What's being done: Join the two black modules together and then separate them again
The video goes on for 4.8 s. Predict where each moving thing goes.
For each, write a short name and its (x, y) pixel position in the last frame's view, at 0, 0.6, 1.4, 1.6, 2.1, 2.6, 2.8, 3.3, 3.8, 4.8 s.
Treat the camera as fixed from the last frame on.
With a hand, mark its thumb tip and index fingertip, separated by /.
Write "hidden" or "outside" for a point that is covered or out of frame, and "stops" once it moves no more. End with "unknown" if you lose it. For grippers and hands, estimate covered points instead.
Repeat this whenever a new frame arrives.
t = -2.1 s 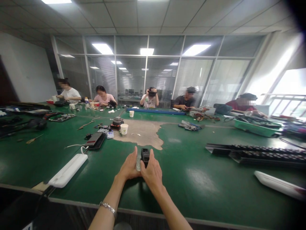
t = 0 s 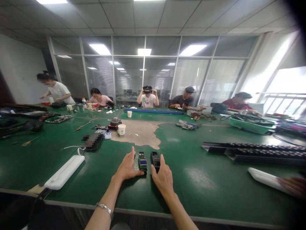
black plastic module casing: (155, 160) (143, 156) (142, 156) (149, 150) (157, 161) (156, 161) (155, 158) (142, 156) (142, 161) (158, 161)
left hand: (143, 175)/(133, 147) (141, 172)/(132, 147) (140, 171)/(133, 147) (142, 175)/(134, 148) (143, 174)/(134, 148) (143, 176)/(134, 148) (142, 176)/(134, 148) (141, 173)/(132, 147) (137, 169)/(133, 147) (143, 175)/(133, 147)
right hand: (154, 165)/(162, 155) (142, 159)/(150, 149) (141, 160)/(150, 149) (148, 155)/(158, 145) (156, 165)/(166, 156) (154, 165)/(164, 156) (154, 159)/(163, 151) (141, 159)/(149, 148) (140, 166)/(149, 154) (158, 164)/(167, 156)

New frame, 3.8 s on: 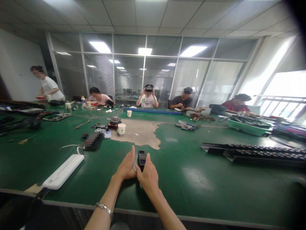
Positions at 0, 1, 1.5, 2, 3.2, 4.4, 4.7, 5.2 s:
black plastic module casing: (142, 160) (159, 161) (159, 161) (150, 154) (144, 157) (158, 160) (158, 158) (142, 157)
left hand: (138, 169)/(134, 147) (143, 175)/(134, 147) (143, 175)/(134, 147) (143, 175)/(134, 147) (141, 172)/(133, 147) (143, 175)/(135, 147) (143, 176)/(134, 147) (141, 172)/(132, 146)
right hand: (140, 166)/(149, 154) (158, 164)/(168, 156) (156, 166)/(166, 157) (150, 159)/(158, 149) (142, 162)/(150, 151) (155, 165)/(165, 156) (156, 160)/(165, 152) (141, 160)/(150, 149)

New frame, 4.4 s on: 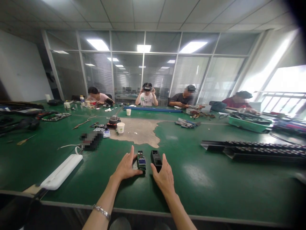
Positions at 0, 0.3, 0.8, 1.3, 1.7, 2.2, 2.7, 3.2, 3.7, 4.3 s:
black plastic module casing: (156, 159) (156, 156) (141, 156) (141, 159) (142, 155) (158, 159) (158, 160) (156, 158) (141, 156) (141, 159)
left hand: (142, 173)/(133, 146) (142, 175)/(133, 146) (140, 171)/(131, 146) (136, 168)/(132, 146) (140, 172)/(132, 146) (142, 175)/(136, 152) (143, 175)/(138, 155) (142, 176)/(136, 150) (139, 170)/(132, 146) (136, 169)/(133, 146)
right hand: (154, 164)/(164, 154) (155, 159)/(164, 151) (140, 159)/(149, 148) (138, 165)/(149, 153) (140, 160)/(149, 148) (158, 162)/(166, 153) (156, 165)/(165, 155) (155, 162)/(163, 152) (140, 160)/(147, 149) (139, 164)/(148, 152)

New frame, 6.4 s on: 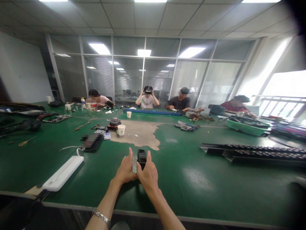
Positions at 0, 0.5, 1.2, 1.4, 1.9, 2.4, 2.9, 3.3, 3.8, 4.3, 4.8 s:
black plastic module casing: (142, 158) (142, 161) (158, 161) (158, 163) (157, 161) (142, 156) (141, 161) (142, 159) (158, 161) (159, 162) (157, 160)
left hand: (139, 172)/(130, 149) (136, 170)/(136, 155) (143, 179)/(137, 155) (144, 179)/(137, 155) (144, 179)/(136, 154) (139, 175)/(135, 153) (137, 171)/(132, 150) (141, 176)/(133, 150) stops
right hand: (141, 163)/(150, 152) (140, 165)/(149, 155) (157, 164)/(166, 156) (156, 167)/(166, 158) (156, 165)/(163, 156) (141, 161)/(148, 150) (139, 167)/(147, 154) (140, 162)/(149, 151) (157, 163)/(166, 154) (157, 166)/(165, 157) (156, 163)/(164, 154)

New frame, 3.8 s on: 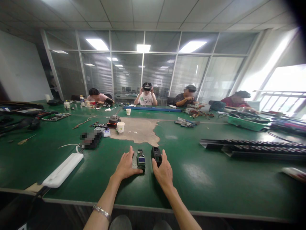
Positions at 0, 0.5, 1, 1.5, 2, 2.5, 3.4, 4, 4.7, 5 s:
black plastic module casing: (157, 157) (158, 158) (156, 156) (141, 154) (140, 157) (144, 151) (156, 158) (152, 154) (140, 157) (139, 157)
left hand: (142, 173)/(132, 146) (142, 172)/(132, 147) (141, 171)/(132, 147) (139, 168)/(131, 146) (135, 167)/(132, 147) (140, 171)/(132, 147) (141, 170)/(132, 146) (141, 172)/(133, 147) (137, 165)/(131, 146) (135, 165)/(132, 147)
right hand: (156, 159)/(165, 150) (156, 162)/(164, 153) (155, 159)/(163, 150) (139, 157)/(147, 146) (138, 164)/(146, 152) (144, 155)/(155, 145) (154, 162)/(166, 153) (151, 157)/(161, 148) (138, 160)/(147, 149) (138, 163)/(147, 151)

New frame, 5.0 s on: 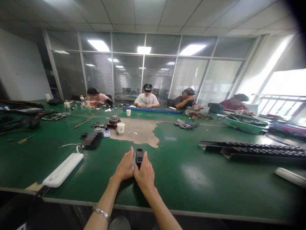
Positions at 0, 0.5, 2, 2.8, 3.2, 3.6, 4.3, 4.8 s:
black plastic module casing: (140, 158) (145, 150) (149, 152) (141, 155) (140, 158) (141, 154) (155, 159) (154, 159)
left hand: (135, 166)/(132, 147) (140, 172)/(133, 147) (140, 171)/(133, 148) (136, 166)/(133, 148) (135, 166)/(133, 148) (138, 168)/(133, 148) (140, 171)/(134, 147) (139, 172)/(133, 148)
right hand: (138, 164)/(147, 151) (144, 153)/(154, 144) (148, 156)/(157, 146) (139, 160)/(148, 148) (137, 163)/(148, 150) (139, 157)/(149, 146) (154, 163)/(164, 153) (153, 164)/(162, 153)

